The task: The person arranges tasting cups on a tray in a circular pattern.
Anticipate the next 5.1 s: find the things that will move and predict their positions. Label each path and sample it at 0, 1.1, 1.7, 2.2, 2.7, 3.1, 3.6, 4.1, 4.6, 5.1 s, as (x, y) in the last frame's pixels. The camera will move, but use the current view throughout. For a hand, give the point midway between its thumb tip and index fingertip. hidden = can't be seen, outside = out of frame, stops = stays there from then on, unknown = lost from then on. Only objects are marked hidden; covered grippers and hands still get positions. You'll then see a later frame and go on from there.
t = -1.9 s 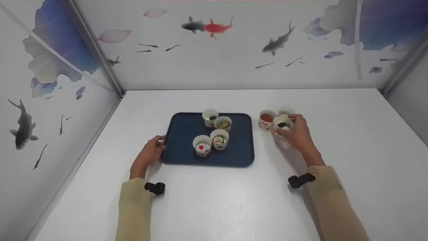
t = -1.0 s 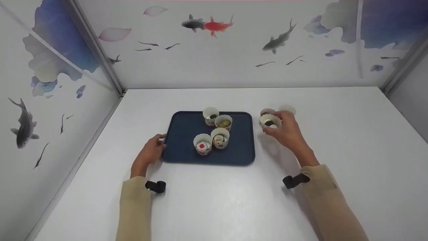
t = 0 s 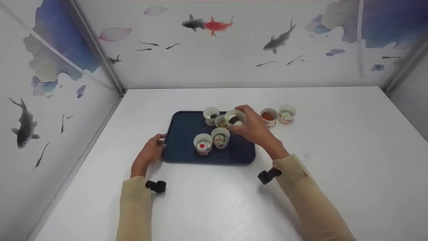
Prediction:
paper cup with black and white sushi: (235, 120) (198, 119) (189, 128) (188, 133) (188, 136) stops
right hand: (235, 120) (200, 118) (191, 126) (191, 133) (191, 134) (202, 122) (222, 115) (251, 107) (274, 106) (285, 106)

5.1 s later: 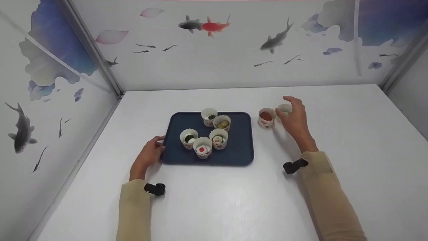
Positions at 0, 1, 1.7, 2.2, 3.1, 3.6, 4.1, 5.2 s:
paper cup with pale green food: (284, 111) (285, 114) (286, 111) (282, 106) (246, 113) (227, 111) (210, 111) (189, 117)
right hand: (283, 106) (288, 113) (289, 109) (284, 104) (248, 113) (230, 111) (213, 110) (192, 116)

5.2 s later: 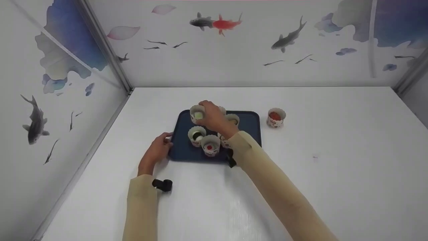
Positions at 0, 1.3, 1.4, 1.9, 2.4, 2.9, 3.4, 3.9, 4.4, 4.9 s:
paper cup with pale green food: (198, 114) (192, 123) stops
right hand: (201, 114) (201, 114) (203, 112) (221, 108) (241, 101) (263, 105) (272, 107) (276, 110) (278, 114) (273, 113)

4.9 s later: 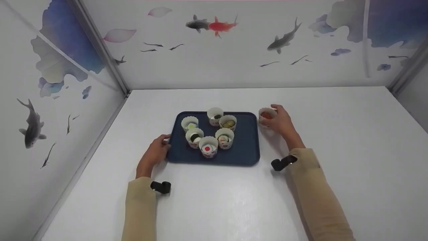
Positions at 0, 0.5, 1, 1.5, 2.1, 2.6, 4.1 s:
paper cup with orange-red food: (267, 116) (256, 113) (238, 108) (212, 107) (199, 104) (196, 104) (200, 114)
right hand: (269, 113) (258, 110) (239, 107) (214, 106) (202, 104) (200, 104) (203, 112)

